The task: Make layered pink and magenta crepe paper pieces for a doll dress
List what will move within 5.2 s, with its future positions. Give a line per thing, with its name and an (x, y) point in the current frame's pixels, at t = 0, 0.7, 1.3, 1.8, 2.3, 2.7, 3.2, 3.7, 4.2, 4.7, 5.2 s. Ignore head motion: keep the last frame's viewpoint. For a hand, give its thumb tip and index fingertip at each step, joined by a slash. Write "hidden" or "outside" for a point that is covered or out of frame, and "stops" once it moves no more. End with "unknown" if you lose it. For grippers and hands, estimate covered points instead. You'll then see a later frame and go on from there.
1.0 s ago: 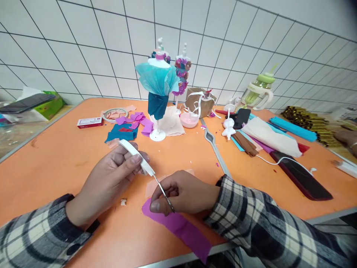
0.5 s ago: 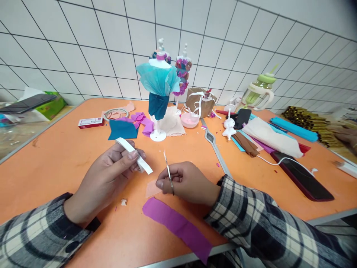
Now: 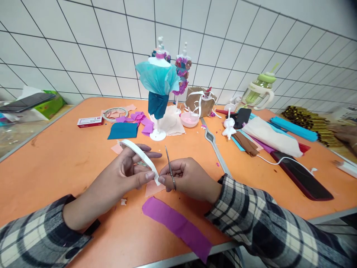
small metal scissors: (171, 169) (169, 172) (170, 167) (165, 188) (165, 188) (165, 188) (164, 189) stops
left hand: (158, 168)/(149, 152) (159, 179)/(148, 151) (150, 162)/(149, 149) (152, 162)/(149, 149) (153, 164)/(148, 150) (153, 166)/(147, 149) (157, 175)/(148, 151) (156, 173)/(146, 151) (156, 172)/(146, 147) (156, 173)/(145, 144) (151, 168)/(147, 145)
right hand: (152, 187)/(158, 182) (159, 182)/(161, 185) (156, 179)/(156, 160) (151, 221)/(164, 216) (148, 219)/(162, 217) (147, 212)/(160, 210) (147, 214)/(160, 207) (147, 215)/(159, 206) (146, 214)/(159, 206) (145, 218)/(161, 208) (147, 218)/(160, 204)

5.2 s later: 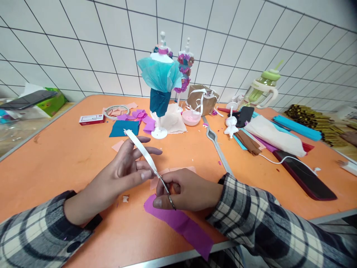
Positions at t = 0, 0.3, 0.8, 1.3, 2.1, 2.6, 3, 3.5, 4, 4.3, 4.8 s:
white double-sided tape roll with unrolled strip: (141, 147) (139, 147) (134, 146) (133, 147) (133, 147) (134, 147) (135, 147) (135, 147) (135, 147) (136, 147) (128, 140)
small metal scissors: (164, 185) (163, 183) (163, 182) (166, 185) (167, 186) (166, 186) (166, 186) (165, 187) (166, 187) (165, 186) (170, 170)
left hand: (153, 166)/(149, 143) (156, 162)/(147, 143) (155, 160)/(143, 141) (154, 159)/(140, 139) (151, 158)/(140, 138) (151, 159)/(140, 138) (151, 157)/(141, 136) (152, 157)/(141, 137) (153, 158)/(142, 137) (153, 157)/(142, 136) (141, 147)/(134, 130)
right hand: (149, 215)/(162, 201) (150, 210)/(164, 201) (151, 209)/(166, 201) (148, 211)/(163, 205) (147, 207)/(171, 211) (147, 209)/(171, 212) (146, 208)/(170, 211) (146, 211)/(172, 213) (146, 213)/(172, 213) (147, 213)/(169, 211) (156, 183)/(162, 191)

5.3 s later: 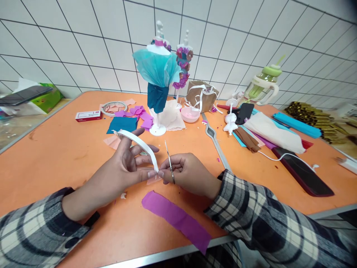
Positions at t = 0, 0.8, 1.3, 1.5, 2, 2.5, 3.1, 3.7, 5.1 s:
small metal scissors: (170, 163) (171, 161) (166, 179) (166, 180) stops
left hand: (156, 168)/(145, 130) (156, 163)/(146, 132) (149, 152)/(141, 134) (149, 152)/(141, 134) (149, 153)/(141, 139) (149, 155)/(142, 136) (153, 154)/(144, 136) (152, 156)/(142, 137) (151, 156)/(138, 126)
right hand: (155, 179)/(160, 176) (156, 171)/(157, 157) (151, 203)/(164, 204) (150, 207)/(167, 207) (148, 210)/(171, 208) (149, 210)/(170, 209) (146, 206)/(168, 205) (146, 206)/(166, 201) (146, 207)/(162, 202)

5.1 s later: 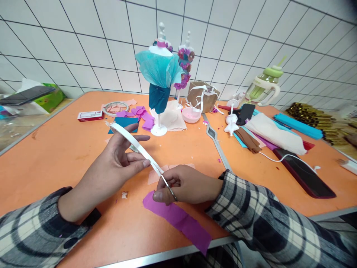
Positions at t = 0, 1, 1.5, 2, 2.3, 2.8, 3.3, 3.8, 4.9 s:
white double-sided tape roll with unrolled strip: (136, 144) (136, 145) (132, 139) (141, 144) (142, 144) (145, 149) (134, 140) stops
small metal scissors: (165, 182) (163, 179) (174, 158) (173, 162) (171, 164) (171, 161) (172, 176) (166, 178) (163, 182)
left hand: (152, 157)/(140, 126) (154, 154)/(140, 126) (143, 145)/(136, 121) (156, 164)/(146, 127) (157, 164)/(146, 127) (158, 177)/(149, 133) (153, 159)/(134, 123) (153, 161)/(135, 122) (158, 165)/(138, 127)
right hand: (147, 207)/(163, 202) (150, 198)/(165, 195) (160, 172)/(165, 179) (155, 176)/(161, 173) (159, 177)/(160, 176) (162, 172)/(164, 172) (155, 197)/(164, 193) (150, 207)/(166, 199) (148, 202)/(165, 200)

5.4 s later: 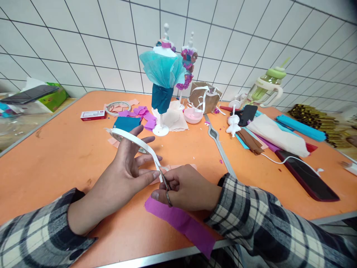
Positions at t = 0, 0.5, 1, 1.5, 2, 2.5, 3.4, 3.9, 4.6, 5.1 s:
left hand: (164, 172)/(144, 128) (162, 168)/(142, 127) (162, 170)/(140, 125) (163, 170)/(141, 125) (163, 171)/(141, 124) (155, 152)/(145, 129) (156, 158)/(136, 122) (154, 156)/(134, 117) (156, 158)/(145, 121) (158, 159)/(146, 122)
right hand: (152, 201)/(168, 198) (151, 200)/(166, 198) (145, 203)/(165, 200) (145, 202)/(166, 201) (146, 207)/(160, 200) (157, 191)/(167, 181) (151, 195)/(162, 190) (149, 200)/(162, 203) (148, 211)/(162, 207) (147, 209)/(163, 205)

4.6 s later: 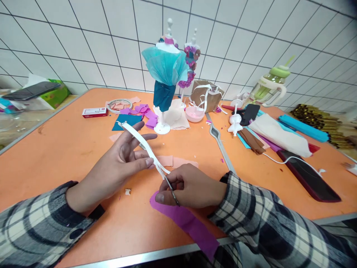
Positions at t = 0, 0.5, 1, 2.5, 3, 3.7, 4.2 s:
right hand: (149, 208)/(163, 204) (148, 206)/(163, 202) (150, 206)/(166, 202) (152, 201)/(167, 197) (150, 202)/(170, 199) stops

